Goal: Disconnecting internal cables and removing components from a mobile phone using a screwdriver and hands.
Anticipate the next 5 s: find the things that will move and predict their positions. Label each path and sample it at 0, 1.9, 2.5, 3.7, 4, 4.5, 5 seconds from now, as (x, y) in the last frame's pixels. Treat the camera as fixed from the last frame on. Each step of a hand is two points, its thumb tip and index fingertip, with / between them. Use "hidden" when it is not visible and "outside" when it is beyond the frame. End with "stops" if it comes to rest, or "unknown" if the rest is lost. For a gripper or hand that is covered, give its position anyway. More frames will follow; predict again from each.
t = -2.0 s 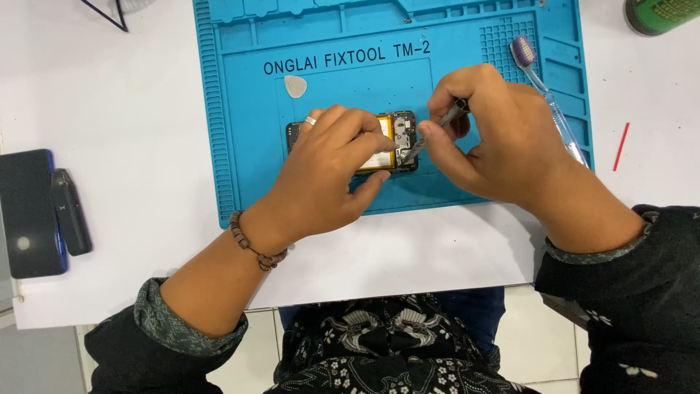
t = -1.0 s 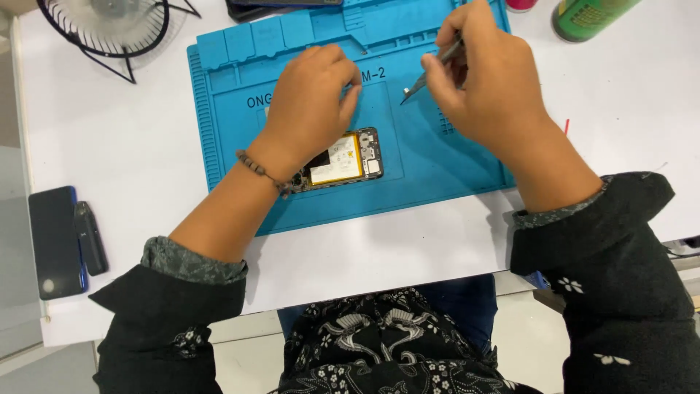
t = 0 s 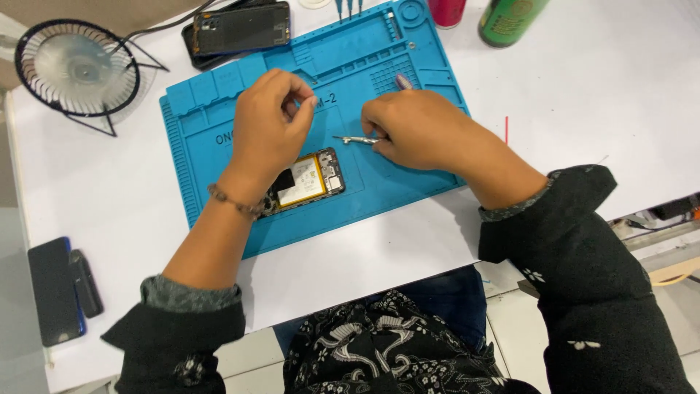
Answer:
silver precision screwdriver: (372, 141) (351, 136) stops
small metal razor blade: hidden hidden (325, 177) (321, 197) stops
left hand: (311, 98)/(309, 106) (300, 193)/(312, 192) (301, 185)/(312, 186) (315, 199)/(319, 143) (314, 200)/(323, 143) (311, 197)/(328, 146) (315, 200)/(331, 146)

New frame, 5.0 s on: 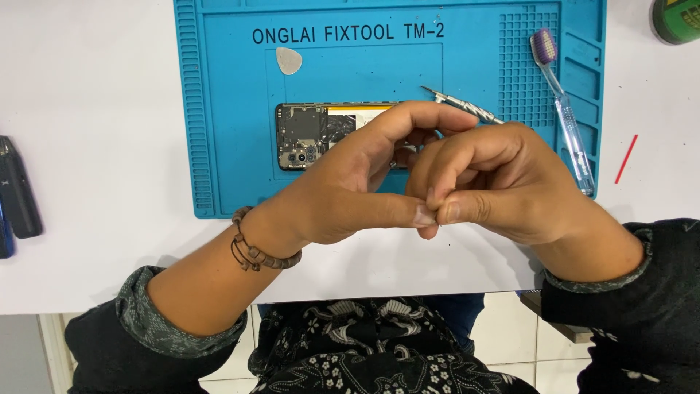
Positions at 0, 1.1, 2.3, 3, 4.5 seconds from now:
small metal razor blade: (436, 211) (436, 213) (438, 203) (434, 210) (466, 204)
right hand: (441, 212)/(434, 205) (441, 217)/(435, 210) (442, 208)/(437, 202) (442, 215)/(434, 211) (479, 204)/(465, 190)

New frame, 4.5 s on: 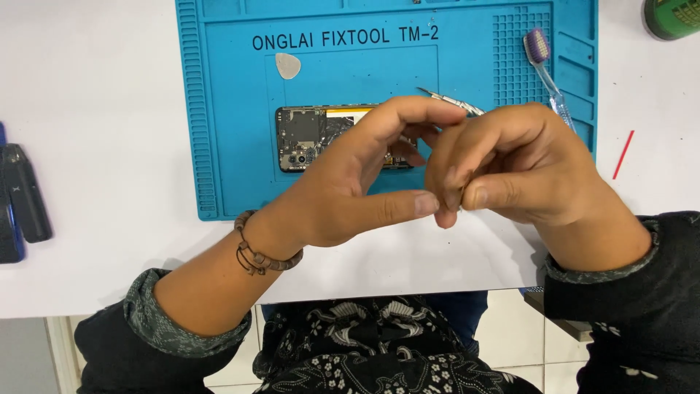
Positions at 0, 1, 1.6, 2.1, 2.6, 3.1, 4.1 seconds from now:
small metal razor blade: (457, 197) (495, 113) (485, 118) (447, 167) (446, 168) (439, 178) (698, 80)
left hand: (435, 195)/(458, 118) (388, 182)/(398, 190) (408, 179)/(416, 177) (424, 179)/(426, 179) (424, 179)/(420, 178) (420, 177)/(413, 173) (408, 166)/(414, 177)
right hand: (469, 197)/(455, 183) (496, 118)/(489, 108) (486, 125)/(480, 111) (448, 182)/(451, 162) (444, 179)/(449, 165) (440, 180)/(444, 172) (693, 85)/outside

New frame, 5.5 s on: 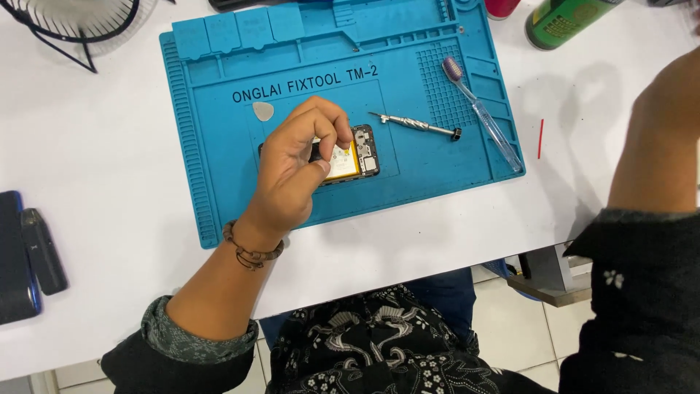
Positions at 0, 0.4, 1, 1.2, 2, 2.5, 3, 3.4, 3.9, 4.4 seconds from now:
silver precision screwdriver: (416, 125) (416, 125) (416, 125) (411, 123) (414, 76) (420, 78) (425, 89) (391, 124) (384, 126) (372, 136)
left hand: (321, 165)/(327, 163) (327, 159)/(330, 157) (368, 155)/(367, 155) (349, 134)/(358, 139) (352, 171)/(337, 119) (350, 181)/(340, 126) (352, 181)/(343, 131) (353, 183)/(342, 136) (354, 182)/(340, 137) (355, 177)/(340, 142)
right hand: (692, 24)/(667, 48) (419, 143)/(422, 99) (384, 127)/(389, 114) (412, 132)/(417, 114) (420, 70)/(421, 67) (422, 68)/(428, 69) (429, 72)/(424, 81) (385, 121)/(397, 95) (379, 124)/(387, 96) (349, 141)/(374, 120)

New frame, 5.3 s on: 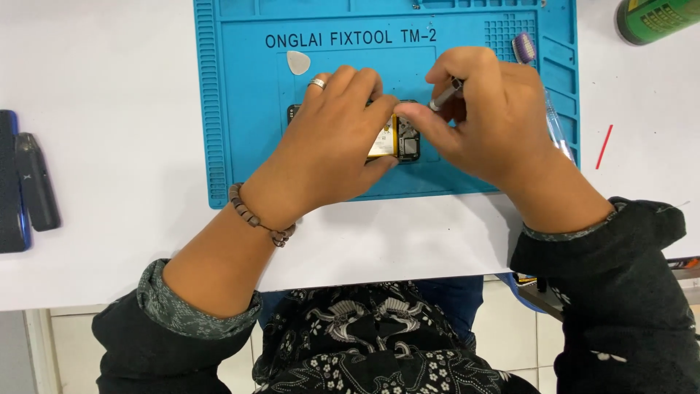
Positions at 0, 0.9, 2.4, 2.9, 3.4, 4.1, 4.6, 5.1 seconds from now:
right hand: (399, 115)/(439, 77) (398, 123)/(442, 79) (412, 124)/(430, 97) (418, 134)/(420, 100) (424, 116)/(434, 81) (412, 114)/(444, 75) (430, 128)/(431, 84) (423, 116)/(436, 74)

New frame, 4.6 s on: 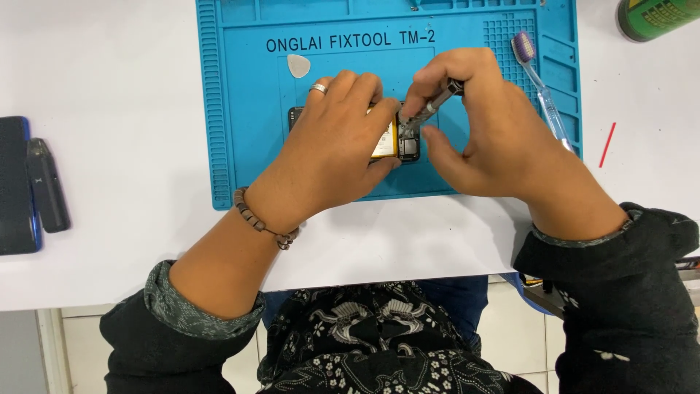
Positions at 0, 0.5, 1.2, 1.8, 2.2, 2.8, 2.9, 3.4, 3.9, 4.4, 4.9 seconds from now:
silver precision screwdriver: (433, 105) (434, 105) (437, 102) (433, 107) (442, 100) (579, 2) outside (546, 14) (541, 17) (541, 20) (534, 23)
left hand: (398, 161)/(390, 116) (397, 161)/(390, 114) (397, 160)/(391, 114) (396, 162)/(392, 112) (398, 162)/(393, 113) (396, 95)/(382, 100) (397, 78)/(392, 79) (403, 25)/(402, 24) (404, 22)/(401, 29) (413, 12)/(404, 17) (402, 19)/(415, 19)
right hand: (427, 127)/(426, 84) (420, 115)/(432, 74) (411, 116)/(437, 73) (429, 118)/(428, 81) (430, 108)/(439, 73) outside outside (519, 7)/outside (513, 15)/outside (512, 16)/outside (504, 22)/outside

